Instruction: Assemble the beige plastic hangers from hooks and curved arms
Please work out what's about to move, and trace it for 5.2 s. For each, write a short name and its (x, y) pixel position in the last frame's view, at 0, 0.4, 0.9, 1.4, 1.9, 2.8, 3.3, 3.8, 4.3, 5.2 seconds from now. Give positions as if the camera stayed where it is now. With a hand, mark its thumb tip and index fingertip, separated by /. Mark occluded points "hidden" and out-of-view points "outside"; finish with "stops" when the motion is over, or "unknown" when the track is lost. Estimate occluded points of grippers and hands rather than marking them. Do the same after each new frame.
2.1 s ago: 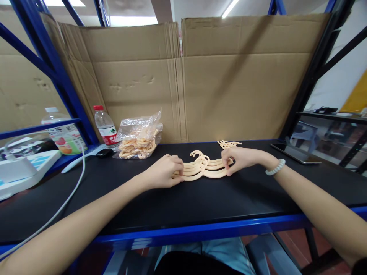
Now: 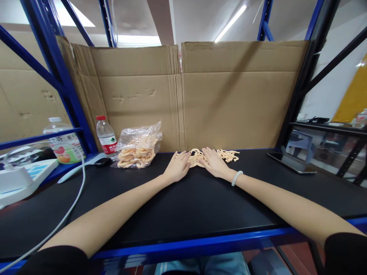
left hand: (189, 162)/(192, 154) (187, 166)/(190, 165) (187, 166)/(190, 165) (189, 166)/(189, 166) (190, 166)/(189, 166) (190, 166)/(189, 168) (187, 166)/(188, 164) (187, 169)/(190, 164) (186, 166)/(187, 162) (186, 166)/(187, 162)
right hand: (199, 159)/(200, 150) (200, 162)/(200, 159) (201, 163)/(200, 160) (217, 147)/(215, 150) (228, 153)/(231, 156) (229, 151)/(230, 152) (224, 150)/(223, 147) (216, 157)/(221, 158) (216, 153)/(223, 159) (218, 161)/(221, 162)

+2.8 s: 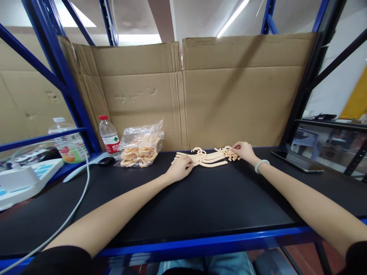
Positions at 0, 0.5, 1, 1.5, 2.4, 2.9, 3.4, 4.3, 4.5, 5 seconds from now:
beige plastic hanger: (200, 163) (198, 160) (196, 161) (193, 160) (193, 160) (194, 160) (194, 161) (193, 159) stops
curved beige hanger arm: (226, 149) (223, 146) (221, 147) (229, 145) (229, 149) (226, 156) (224, 156) (225, 153) (227, 151) (234, 161)
left hand: (193, 165)/(192, 167) (190, 165)/(191, 163) (190, 168)/(192, 162) (189, 165)/(189, 161) (189, 165)/(190, 161) (189, 165)/(189, 162) (189, 166)/(189, 162) (188, 165)/(189, 161) (188, 164)/(188, 159) (184, 163)/(185, 157)
right hand: (232, 149)/(233, 150) (227, 148)/(226, 146) (219, 156)/(224, 157) (219, 152)/(226, 157) (221, 159)/(224, 160) (222, 162)/(224, 162) (220, 164)/(224, 163) (219, 163)/(222, 162) (217, 160)/(221, 159) (235, 160)/(233, 157)

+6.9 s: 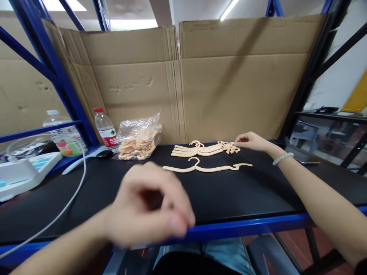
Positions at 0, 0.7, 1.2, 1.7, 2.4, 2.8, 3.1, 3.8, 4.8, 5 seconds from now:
beige plastic hanger: hidden (199, 152) (199, 152) (199, 152) (198, 149) (194, 133) (191, 125) (189, 145) (192, 149) (194, 151)
curved beige hanger arm: hidden hidden hidden hidden hidden hidden hidden hidden (227, 141) (218, 143)
right hand: (234, 145)/(235, 148) (232, 143)/(233, 145) (230, 146)/(229, 146) (227, 149)/(226, 151) (228, 149)/(226, 151) (227, 149)/(225, 151) (226, 147)/(224, 150) (228, 149)/(225, 151) (229, 137)/(230, 137) (227, 143)/(227, 137)

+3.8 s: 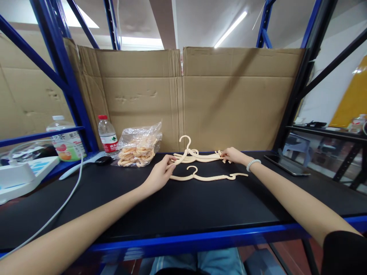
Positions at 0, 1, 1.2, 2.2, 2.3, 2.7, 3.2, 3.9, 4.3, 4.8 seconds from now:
beige plastic hanger: (188, 153) (191, 157) (193, 159) (193, 168) stops
curved beige hanger arm: hidden (224, 151) (216, 152) (233, 154) (233, 153) (230, 157) (229, 158) (227, 159) stops
left hand: (176, 165)/(177, 162) (177, 169)/(179, 167) (177, 171)/(178, 170) (177, 177)/(175, 176) (179, 177)/(176, 176) stops
right hand: (225, 158)/(223, 160) (226, 147)/(227, 147) (224, 152)/(224, 147) (223, 166)/(224, 162) (225, 166)/(225, 164) (225, 169)/(224, 169) (224, 169)/(225, 168) (222, 170)/(225, 169) (221, 169)/(225, 167) (220, 166)/(224, 166)

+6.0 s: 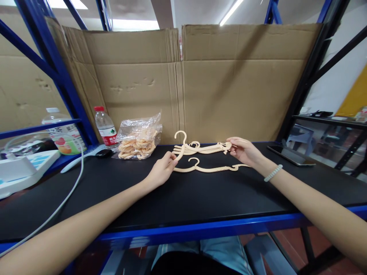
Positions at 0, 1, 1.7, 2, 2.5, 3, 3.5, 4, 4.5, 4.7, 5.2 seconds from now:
beige plastic hanger: (185, 150) (198, 169) (199, 168) stops
curved beige hanger arm: (231, 144) (240, 167) (238, 164) stops
left hand: (177, 160)/(176, 162) (179, 173)/(179, 174) (188, 181)/(192, 166) (190, 176)/(192, 162) (178, 165)/(183, 163) (184, 180)/(188, 182) (185, 181)/(187, 182) (185, 180)/(188, 182) (179, 164)/(180, 163) (177, 156)/(178, 154) (182, 157)/(183, 154)
right hand: (231, 142)/(228, 141) (241, 169)/(242, 168) (208, 179)/(206, 162) (207, 173)/(208, 158) (217, 160)/(217, 164) (212, 176)/(218, 179) (212, 176)/(217, 179) (211, 176)/(215, 178) (225, 147)/(225, 149) (237, 138)/(235, 139) (226, 145)/(227, 148)

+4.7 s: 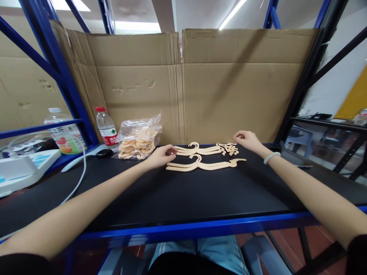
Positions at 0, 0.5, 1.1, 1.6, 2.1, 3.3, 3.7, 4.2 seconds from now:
beige plastic hanger: (196, 153) (196, 152) (195, 140) (192, 144) (188, 149) (193, 153) (193, 153) (189, 149)
curved beige hanger arm: hidden (227, 147) (228, 130) (223, 137) (233, 140) (226, 150) (226, 148) (233, 144)
left hand: (177, 156)/(178, 154) (181, 157)/(182, 154) (181, 147)/(182, 148) (178, 158)/(181, 156) (176, 162)/(177, 161) stops
right hand: (236, 139)/(234, 140) (225, 146)/(226, 149) (224, 130)/(227, 133) (223, 142)/(221, 137) (224, 153)/(225, 148) (223, 158)/(227, 157) (222, 160)/(226, 158) (222, 153)/(225, 152)

